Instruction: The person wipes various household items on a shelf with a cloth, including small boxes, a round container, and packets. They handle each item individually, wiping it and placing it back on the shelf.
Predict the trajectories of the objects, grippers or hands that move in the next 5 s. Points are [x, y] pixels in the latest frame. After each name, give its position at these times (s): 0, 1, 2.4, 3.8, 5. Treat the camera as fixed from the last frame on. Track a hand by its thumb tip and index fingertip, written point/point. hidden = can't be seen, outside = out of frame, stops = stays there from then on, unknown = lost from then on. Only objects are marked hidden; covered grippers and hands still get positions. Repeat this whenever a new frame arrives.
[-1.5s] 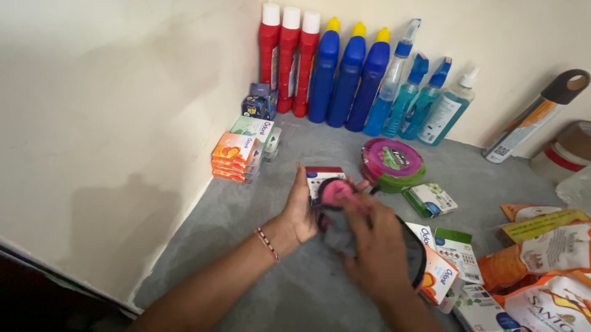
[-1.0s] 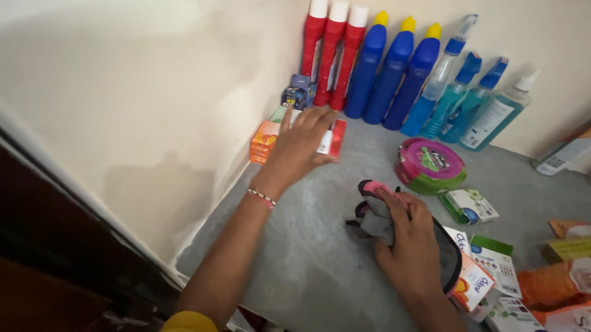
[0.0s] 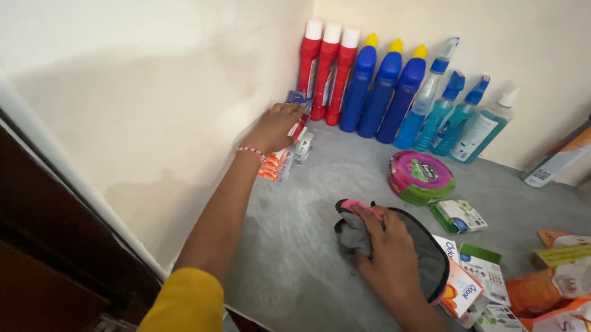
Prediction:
grey cloth with pink lining and black trim: [390, 244] [390, 248] [393, 235] [375, 238] [367, 237]
red and white air freshener box: [294, 124] [282, 131] stops
orange Odonil box: [459, 290] [459, 290] [344, 177] hidden [347, 199]
left hand: [295, 144]/[304, 107] [311, 146]/[308, 128] [316, 144]/[353, 156] [350, 183]/[376, 194] [338, 174]/[371, 187]
right hand: [361, 255]/[362, 208] [358, 257]/[356, 211] [377, 245]/[385, 196] [364, 251]/[370, 202] [354, 249]/[378, 204]

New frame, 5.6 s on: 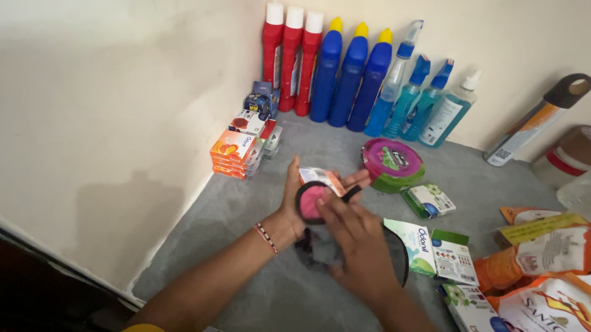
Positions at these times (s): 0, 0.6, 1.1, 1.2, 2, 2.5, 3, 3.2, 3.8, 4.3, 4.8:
grey cloth with pink lining and black trim: [342, 235] [343, 235] [356, 239] [355, 238] [356, 241] [339, 274] [323, 291] [327, 269] [350, 239] [357, 230] [347, 238]
orange Odonil box: [322, 183] [338, 181] [294, 136] [277, 130] [254, 138] [239, 140] stops
light green Odonil box: [412, 246] [412, 246] [412, 246] [412, 246] [412, 246] [412, 246] [410, 243] [375, 194] [358, 183] [348, 194] [335, 178]
left hand: [295, 149]/[355, 167] [319, 161]/[358, 181] [303, 155]/[305, 110] [283, 151]/[289, 110] [269, 148]/[257, 127] [364, 207]/[362, 200] [387, 269]/[408, 212] [374, 226]/[360, 174] [323, 176]/[356, 182] [332, 186]/[355, 191] [303, 161]/[336, 168]
right hand: [332, 266]/[321, 205] [336, 260]/[338, 197] [342, 245]/[337, 198] [340, 246]/[337, 199] [338, 251]/[329, 205] [323, 313]/[317, 250] [316, 322]/[292, 277] [324, 293]/[317, 244] [339, 247]/[346, 188] [370, 228]/[384, 180] [340, 244]/[331, 191]

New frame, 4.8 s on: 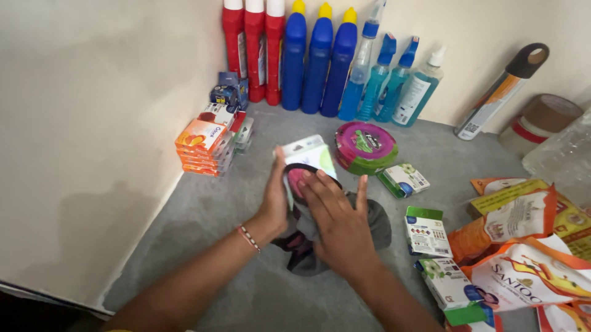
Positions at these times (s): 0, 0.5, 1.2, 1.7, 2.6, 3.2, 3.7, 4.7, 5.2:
grey cloth with pink lining and black trim: [328, 226] [331, 214] [331, 212] [323, 231] [334, 235] stops
light green Odonil box: [309, 166] [307, 171] [320, 181] [303, 167] [289, 143] [212, 205] [203, 194] [199, 190] [199, 138]
left hand: [275, 152]/[310, 154] [280, 147]/[304, 161] [293, 163]/[335, 167] [278, 141]/[319, 147] [303, 147]/[283, 122] [235, 215]/[186, 173] [220, 218]/[180, 204] [213, 210]/[178, 199] [213, 162]/[168, 144]
right hand: [321, 232]/[306, 180] [335, 198]/[336, 182] [341, 203]/[357, 168] [311, 246]/[288, 199] [314, 245]/[303, 210] [313, 243]/[301, 208] [313, 242]/[301, 208] [313, 246]/[299, 209] [312, 249]/[300, 211]

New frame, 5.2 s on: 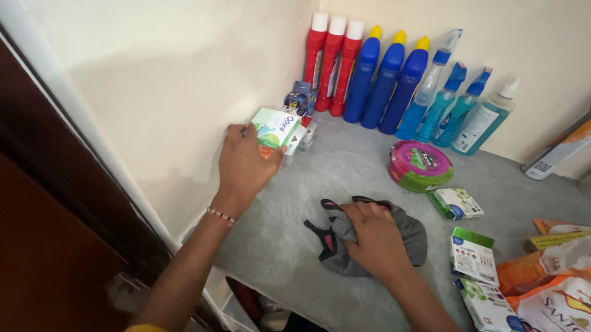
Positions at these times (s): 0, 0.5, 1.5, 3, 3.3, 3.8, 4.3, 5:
grey cloth with pink lining and black trim: [369, 237] [367, 236] [367, 234] [359, 253] [366, 239] [381, 230] [381, 222] [372, 232]
light green Odonil box: [277, 129] [265, 173] stops
green and white air freshener box: [489, 306] [489, 306] [489, 306] [469, 247] [378, 171] [387, 185] [379, 183] [361, 179]
left hand: [283, 150]/[253, 129] [269, 190]/[244, 171] [490, 327]/[495, 272] [462, 257]/[441, 240] [377, 160]/[377, 166] [370, 172]/[375, 191] [362, 162]/[373, 182] [358, 153]/[393, 180]
right hand: [347, 242]/[343, 207] [346, 241]/[340, 207] [335, 251]/[333, 224] [338, 249]/[335, 218] [368, 233]/[372, 201] [372, 230]/[383, 189] [404, 203]/[420, 190] [364, 223]/[387, 177]

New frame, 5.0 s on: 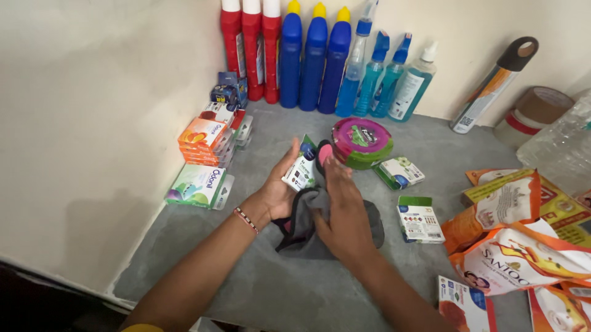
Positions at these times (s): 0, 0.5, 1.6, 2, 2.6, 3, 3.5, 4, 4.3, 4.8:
grey cloth with pink lining and black trim: [323, 221] [322, 218] [319, 214] [323, 220] [322, 208] [322, 212] [327, 213] [324, 213] stops
green and white air freshener box: [302, 166] [309, 169] [313, 160] [297, 154] [323, 160] [316, 161] [239, 146] [212, 183] [209, 194] [215, 194]
left hand: [293, 139]/[335, 159] [306, 148]/[333, 156] [305, 146]/[319, 143] [280, 142]/[298, 147] [330, 159]/[343, 146] [336, 164]/[339, 161] [248, 114]/[232, 125] [239, 165]/[208, 170] [222, 167]/[210, 158] [215, 217]/[194, 175]
right hand: [314, 212]/[327, 160] [315, 215]/[335, 155] [315, 206]/[343, 151] [314, 224]/[301, 189] [333, 195]/[341, 154] [329, 202]/[334, 158] [328, 194]/[329, 163] [324, 194]/[325, 163] [321, 199]/[323, 166] [320, 203]/[318, 171]

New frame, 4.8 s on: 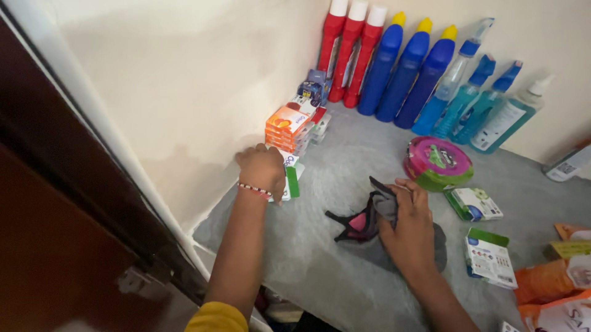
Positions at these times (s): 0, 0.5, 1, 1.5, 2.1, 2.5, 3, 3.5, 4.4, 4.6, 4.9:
grey cloth with pink lining and black trim: [383, 232] [383, 232] [380, 233] [379, 237] [383, 246] [386, 245] [393, 226] [394, 219] [389, 216] [398, 210] [392, 230]
green and white air freshener box: [284, 183] [285, 170] [283, 171] [268, 159] stops
green and white air freshener box: [490, 257] [490, 257] [490, 257] [490, 257] [490, 257] [499, 284] [403, 149] [390, 178] [389, 170] [408, 168] [418, 171]
left hand: [278, 203]/[269, 161] [275, 165]/[283, 152] [283, 168]/[276, 144] [324, 164]/[316, 157] [477, 261]/[470, 240] [480, 270]/[468, 249] [377, 137]/[385, 139] [394, 167]/[387, 181] [359, 143]/[370, 157] [386, 162]/[396, 155] [385, 149]/[419, 151]
right hand: [382, 218]/[390, 188] [379, 218]/[388, 190] [375, 221]/[385, 189] [368, 226]/[376, 196] [366, 227]/[378, 206] [371, 231]/[379, 207] [410, 203]/[434, 184] [401, 216]/[414, 176] [394, 197]/[420, 187] [407, 198]/[435, 173] [378, 218]/[392, 171]

